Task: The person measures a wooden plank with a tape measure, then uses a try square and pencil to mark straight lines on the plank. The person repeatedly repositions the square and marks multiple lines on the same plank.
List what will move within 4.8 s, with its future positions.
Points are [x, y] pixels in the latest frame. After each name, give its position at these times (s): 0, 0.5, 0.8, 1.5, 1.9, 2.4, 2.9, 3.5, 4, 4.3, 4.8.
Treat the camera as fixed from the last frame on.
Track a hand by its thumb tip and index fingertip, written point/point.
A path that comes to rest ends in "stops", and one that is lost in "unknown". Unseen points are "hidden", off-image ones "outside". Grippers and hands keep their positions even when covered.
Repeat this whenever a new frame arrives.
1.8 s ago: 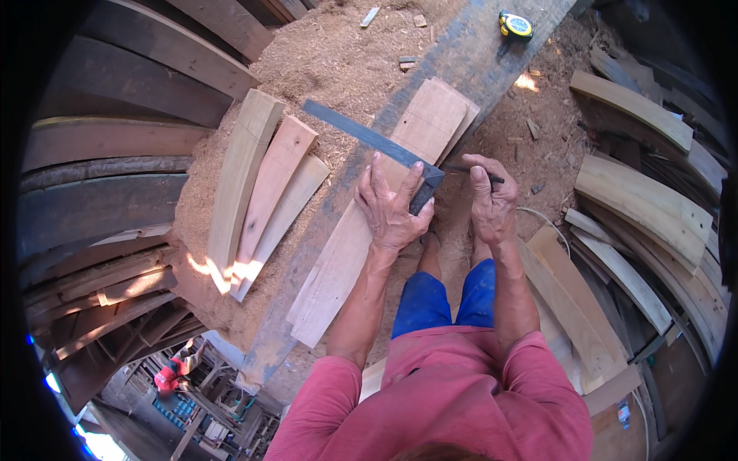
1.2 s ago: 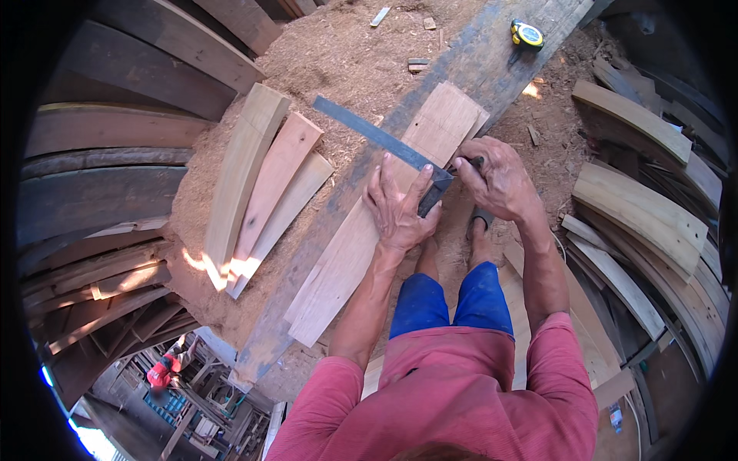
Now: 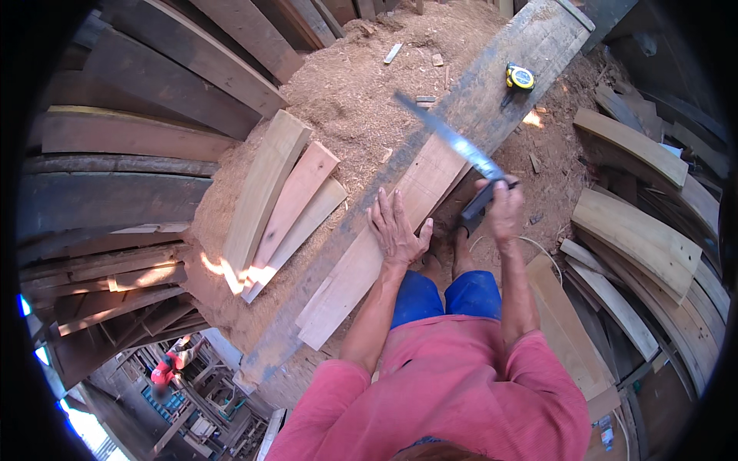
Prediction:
metal try square: [470, 152] [580, 221] [531, 237] [469, 217] [422, 212] [433, 202] [436, 199] [436, 199] [436, 199] [436, 199] [446, 207]
black pencil: [505, 188] [596, 213] [546, 213] [483, 221] [439, 219] [448, 201] [442, 206] [442, 205] [441, 203] [441, 203] [464, 195]
pale wooden plank: [381, 234] [385, 231] [394, 244] [386, 233] stops
left hand: [430, 221]/[394, 189] [402, 246]/[372, 209] [396, 273]/[386, 233] [382, 237]/[365, 224] [401, 234]/[400, 215] [419, 229]/[423, 196] [426, 235]/[431, 196] stops
right hand: [499, 180]/[493, 180] [584, 199]/[588, 203] [532, 201]/[534, 209] [467, 216]/[467, 220] [429, 220]/[424, 212] [443, 204]/[441, 193] [439, 211]/[437, 194] [439, 208]/[437, 193] [439, 208]/[436, 193] [440, 208]/[436, 193] [455, 192]/[458, 180]

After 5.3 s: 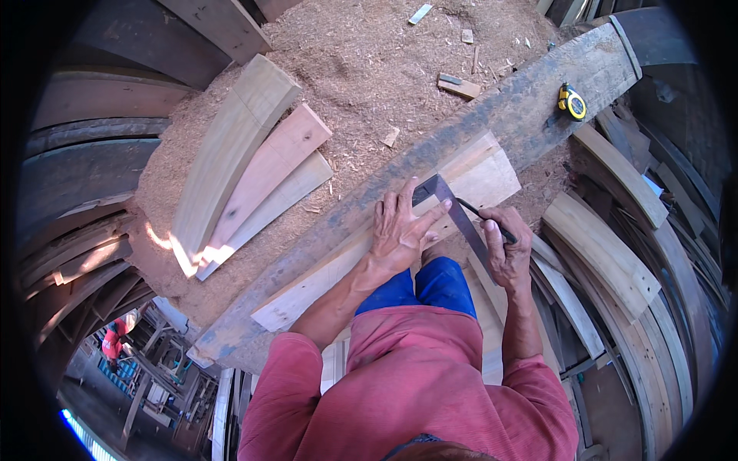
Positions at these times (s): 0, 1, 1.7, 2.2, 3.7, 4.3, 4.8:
metal try square: [460, 217] [449, 220] [447, 209] [448, 209] [454, 217] [454, 223] [455, 224]
black pencil: [485, 219] [468, 221] [456, 217] [457, 215] [474, 209] [446, 194] [491, 187]
right hand: [487, 219]/[482, 209] [463, 225]/[463, 216] [452, 223]/[452, 207] [460, 217]/[460, 202] [473, 215]/[471, 195] [452, 208]/[448, 184] [479, 186]/[484, 186]

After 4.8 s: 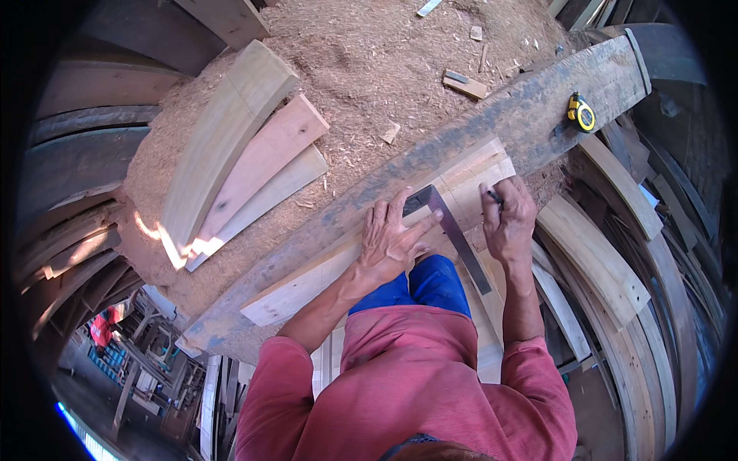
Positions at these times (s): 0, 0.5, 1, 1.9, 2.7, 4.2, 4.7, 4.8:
metal try square: [453, 228] [449, 214] [447, 214] [447, 214] [452, 222] [405, 222] [417, 197] [415, 194]
black pencil: [494, 195] [454, 228] [453, 225] [453, 224] [479, 226] [494, 289] hidden hidden
left hand: [422, 247]/[441, 216] [421, 247]/[446, 212] [420, 245]/[445, 213] [419, 247]/[444, 213] [419, 243]/[442, 211] [399, 254]/[394, 225] [426, 265]/[429, 220] [426, 263]/[431, 219]
right hand: [481, 193]/[487, 193] [449, 232]/[454, 213] [451, 232]/[453, 213] [450, 230]/[453, 213] [477, 228]/[471, 214] [463, 295]/[477, 269] [439, 242]/[437, 241] [438, 241]/[437, 240]

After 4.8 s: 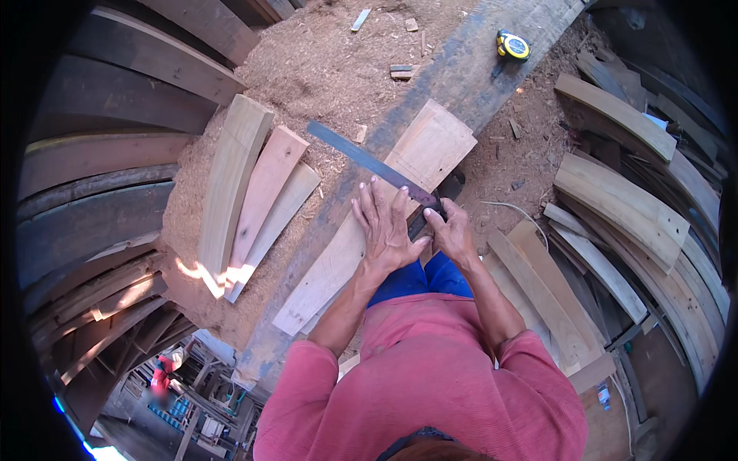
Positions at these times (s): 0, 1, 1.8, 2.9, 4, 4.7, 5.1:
metal try square: [390, 174] [390, 158] stops
left hand: [421, 236]/[404, 188] [422, 216]/[424, 183] stops
right hand: [426, 212]/[428, 212] [426, 199]/[427, 202] [437, 195]/[437, 194] [460, 191]/[457, 189] [455, 179]/[453, 174] [448, 187]/[444, 180] [452, 196]/[450, 193]

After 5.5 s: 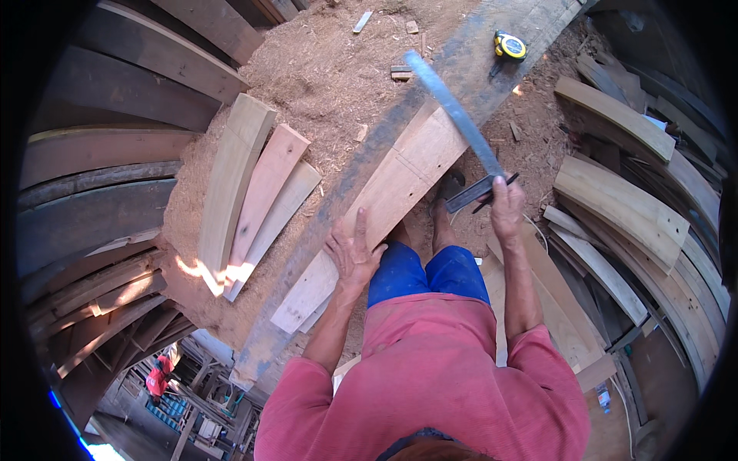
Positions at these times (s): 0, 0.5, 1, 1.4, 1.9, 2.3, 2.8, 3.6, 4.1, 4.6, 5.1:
metal try square: [474, 138] [440, 138] [384, 166] [386, 157] [388, 153] [389, 152] [387, 152] [393, 158] stops
black pencil: [496, 194] [479, 185] [452, 193] [432, 198] [436, 197] [436, 196] [437, 196] [479, 187] [468, 185] stops
pale wooden plank: [369, 217] [371, 215] [384, 211] [383, 208] [381, 209] [382, 210] [382, 209] [391, 215] [392, 219] stops
left hand: [388, 245]/[362, 202] [364, 256]/[358, 221] [408, 227]/[402, 182] [410, 212]/[420, 180] [413, 209]/[422, 177] [414, 208]/[424, 175] [414, 209]/[424, 175] [425, 220]/[434, 184] stops
right hand: [494, 177]/[483, 181] [474, 188]/[471, 185] [420, 202]/[422, 196] [413, 196]/[416, 195] [419, 194]/[420, 194] [417, 191]/[417, 189] [417, 192]/[418, 193] [480, 193]/[481, 182] [466, 186]/[465, 180] stops

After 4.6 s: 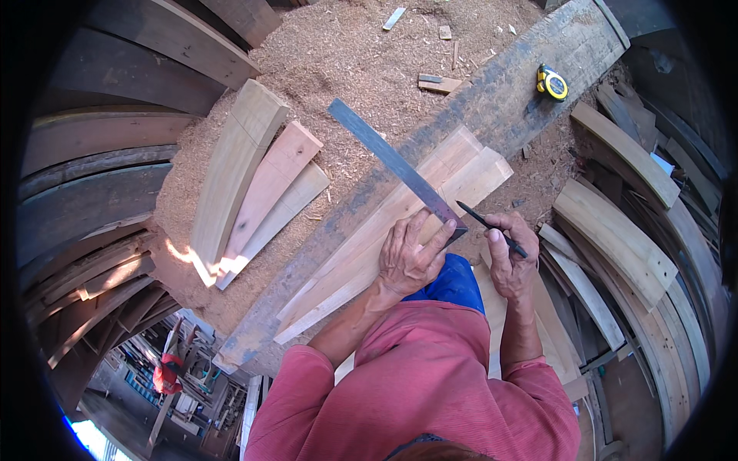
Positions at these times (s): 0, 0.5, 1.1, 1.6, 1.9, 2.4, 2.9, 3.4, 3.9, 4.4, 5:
metal try square: [416, 183] [416, 182] [423, 181] [421, 179] [420, 181] [411, 185] [410, 183] [409, 181] [355, 140] [428, 219] [447, 222]
black pencil: [492, 228] [492, 231] [501, 239] [485, 245] [480, 235] [501, 249] [503, 248] [510, 245] [571, 281] [466, 244] [463, 239]
pale wooden plank: [407, 249] [408, 249] [408, 252] [407, 250] [403, 246] [406, 236] [403, 232] [403, 231] [404, 235] [404, 235] [401, 242]
left hand: [440, 249]/[456, 220] [440, 249]/[455, 220] [444, 250]/[459, 223] [444, 249]/[458, 221] [442, 247]/[457, 219] [430, 244]/[447, 215] [426, 240]/[446, 213] [425, 239]/[442, 212] [331, 209]/[325, 188] [392, 213]/[383, 193] [422, 247]/[442, 220]
right hand: [489, 231]/[489, 220] [490, 233]/[488, 222] [495, 238]/[492, 226] [479, 242]/[476, 229] [476, 235]/[472, 225] [494, 246]/[494, 238] [497, 246]/[496, 235] [503, 240]/[499, 232] [561, 260]/[553, 246] [464, 247]/[471, 242] [455, 243]/[462, 222]

